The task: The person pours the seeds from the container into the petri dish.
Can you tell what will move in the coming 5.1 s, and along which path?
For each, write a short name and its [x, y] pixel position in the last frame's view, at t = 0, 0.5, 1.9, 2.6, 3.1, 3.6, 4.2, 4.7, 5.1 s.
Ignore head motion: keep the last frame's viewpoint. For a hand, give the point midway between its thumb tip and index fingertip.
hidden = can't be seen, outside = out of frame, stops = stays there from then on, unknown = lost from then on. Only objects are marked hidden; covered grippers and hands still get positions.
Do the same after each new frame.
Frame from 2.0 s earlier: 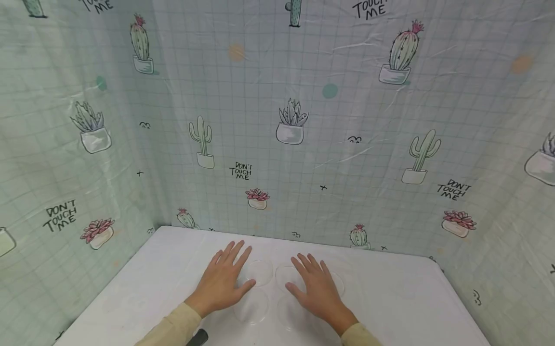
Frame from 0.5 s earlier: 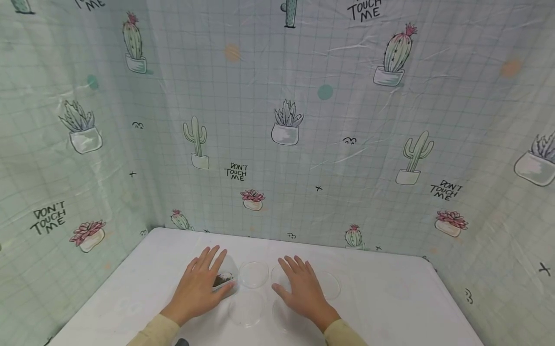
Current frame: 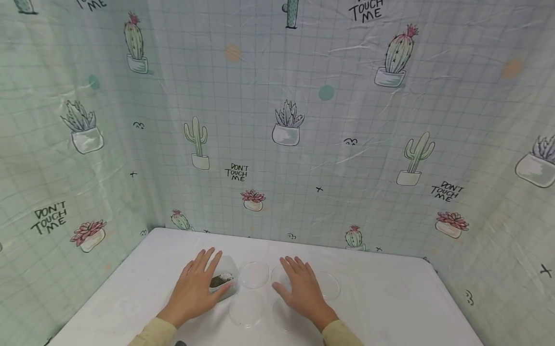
clear square plastic container: [220, 276] [220, 276] [220, 276] [220, 275] [219, 273] [222, 267] [223, 263] [224, 261] [226, 260]
right hand: [276, 273] [272, 272] [266, 272] [263, 273] [261, 272] stops

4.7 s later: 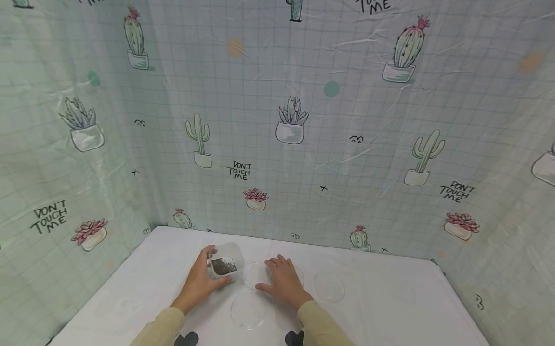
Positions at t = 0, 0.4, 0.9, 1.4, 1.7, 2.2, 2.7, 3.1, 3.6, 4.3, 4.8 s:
clear square plastic container: [225, 261] [228, 261] [230, 259] [233, 258] [234, 258] [237, 258] [241, 259] [244, 259] [246, 259] [249, 260] [250, 260]
left hand: [220, 262] [222, 262] [224, 260] [226, 258] [228, 257] [231, 257] [235, 256] [238, 257] [240, 257] [246, 258] [247, 258]

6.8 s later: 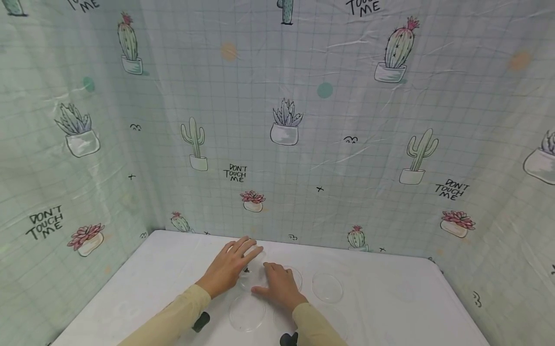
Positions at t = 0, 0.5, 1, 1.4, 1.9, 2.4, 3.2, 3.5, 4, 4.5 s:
clear square plastic container: [249, 261] [250, 261] [249, 261] [250, 261] [249, 260] [248, 260] [244, 260] [242, 260] [240, 259] [237, 258]
left hand: [250, 261] [250, 259] [250, 259] [251, 259] [251, 259] [248, 258] [240, 257] [237, 256] [234, 259] [232, 258]

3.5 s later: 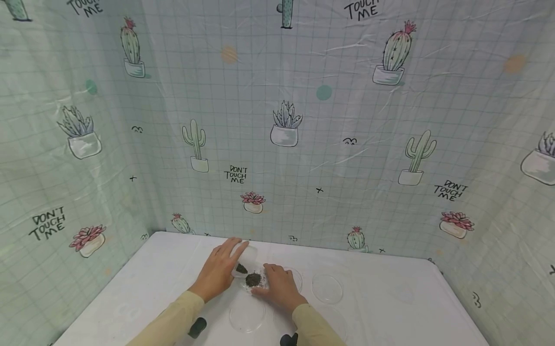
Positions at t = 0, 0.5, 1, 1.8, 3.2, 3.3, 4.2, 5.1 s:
clear square plastic container: [243, 260] [241, 260] [238, 258] [228, 260] [221, 264] [221, 264] [215, 268] [215, 268]
left hand: [238, 257] [235, 259] [232, 259] [222, 260] [214, 261] [213, 261] [208, 267] [214, 273]

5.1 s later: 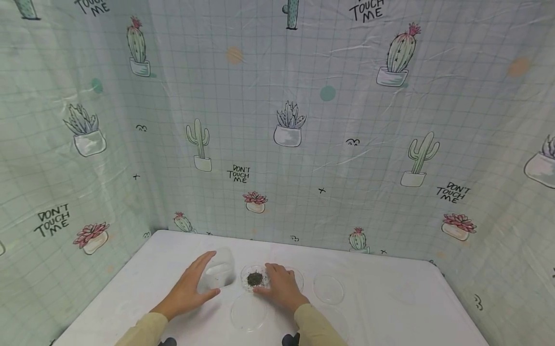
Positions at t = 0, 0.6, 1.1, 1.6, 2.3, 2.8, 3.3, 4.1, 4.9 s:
left hand: [216, 272] [221, 279] [224, 284] [229, 290] [236, 305] [240, 314] [235, 318] [243, 318] [241, 309]

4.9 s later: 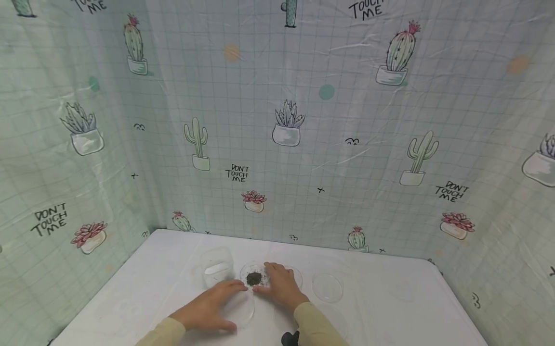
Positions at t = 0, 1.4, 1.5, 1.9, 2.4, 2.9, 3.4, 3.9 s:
clear petri dish lid: [237, 309] [243, 297] [244, 297] [250, 293] [252, 291] [254, 288] hidden hidden
left hand: [240, 309] [246, 295] [247, 295] [251, 292] [255, 292] [257, 290] unknown
right hand: [258, 277] [259, 286] [261, 285] [268, 281] [274, 278] [277, 280] [280, 282] [285, 282]

